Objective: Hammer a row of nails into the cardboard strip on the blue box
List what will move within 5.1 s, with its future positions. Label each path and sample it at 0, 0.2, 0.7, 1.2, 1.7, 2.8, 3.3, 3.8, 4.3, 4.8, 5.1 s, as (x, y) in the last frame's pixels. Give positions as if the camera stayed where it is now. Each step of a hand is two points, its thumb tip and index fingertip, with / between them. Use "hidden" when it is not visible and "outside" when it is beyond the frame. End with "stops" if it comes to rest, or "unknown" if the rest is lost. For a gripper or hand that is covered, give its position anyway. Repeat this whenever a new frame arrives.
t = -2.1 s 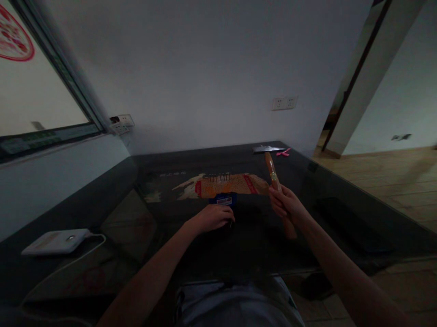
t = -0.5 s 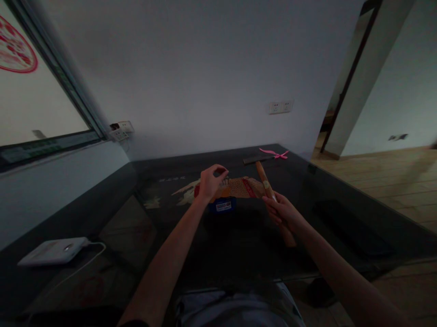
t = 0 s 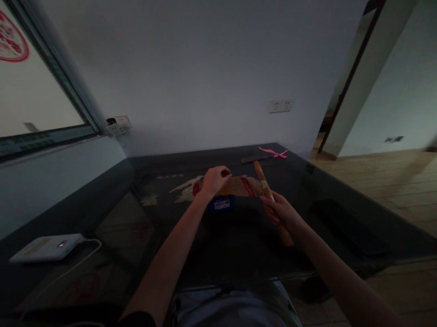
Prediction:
wooden-handled hammer: (267, 191) (267, 191) (266, 190) (268, 173) (262, 174) (262, 175) (277, 175) (278, 189) (277, 191) (268, 181) (262, 175)
right hand: (260, 197)/(265, 199) (260, 198)/(265, 200) (259, 198)/(264, 199) (269, 189)/(277, 188) (270, 186)/(276, 186) (269, 188)/(275, 188) (276, 191)/(282, 193) (273, 199)/(276, 201) (272, 202)/(276, 204) (268, 195)/(273, 196) (268, 187)/(274, 188)

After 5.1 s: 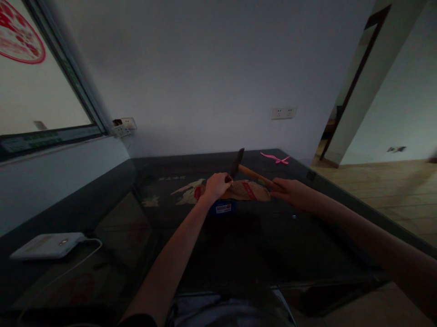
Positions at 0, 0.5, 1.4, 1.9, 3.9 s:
wooden-handled hammer: (264, 181) (262, 180) (267, 178) (281, 192) (323, 209)
brown cardboard strip with red tape: (234, 191) (234, 191) (234, 191) (234, 191) (261, 180)
small blue box: (223, 207) (223, 207) (223, 207) (223, 207) (254, 194)
left hand: (231, 183)/(231, 181) (231, 183)/(231, 182) (231, 183)/(231, 182) (225, 178)/(225, 173) (250, 196)/(244, 184)
right hand: (271, 193)/(277, 195) (270, 190)/(275, 191) (273, 190)/(279, 191) (276, 203)/(279, 206) (333, 221)/(327, 215)

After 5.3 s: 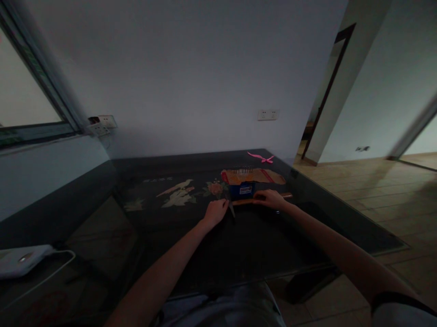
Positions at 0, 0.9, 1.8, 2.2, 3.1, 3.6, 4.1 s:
left hand: (228, 201)/(228, 208) (228, 201)/(227, 207) (228, 202)/(226, 207) (229, 202)/(227, 207) (229, 203)/(227, 206) (236, 196)/(233, 187) (235, 196)/(234, 189)
right hand: (253, 202)/(254, 199) (252, 202)/(253, 199) (252, 202)/(253, 199) (253, 203)/(255, 199) (254, 202)/(255, 199) (256, 191)/(255, 186) (259, 192)/(258, 187)

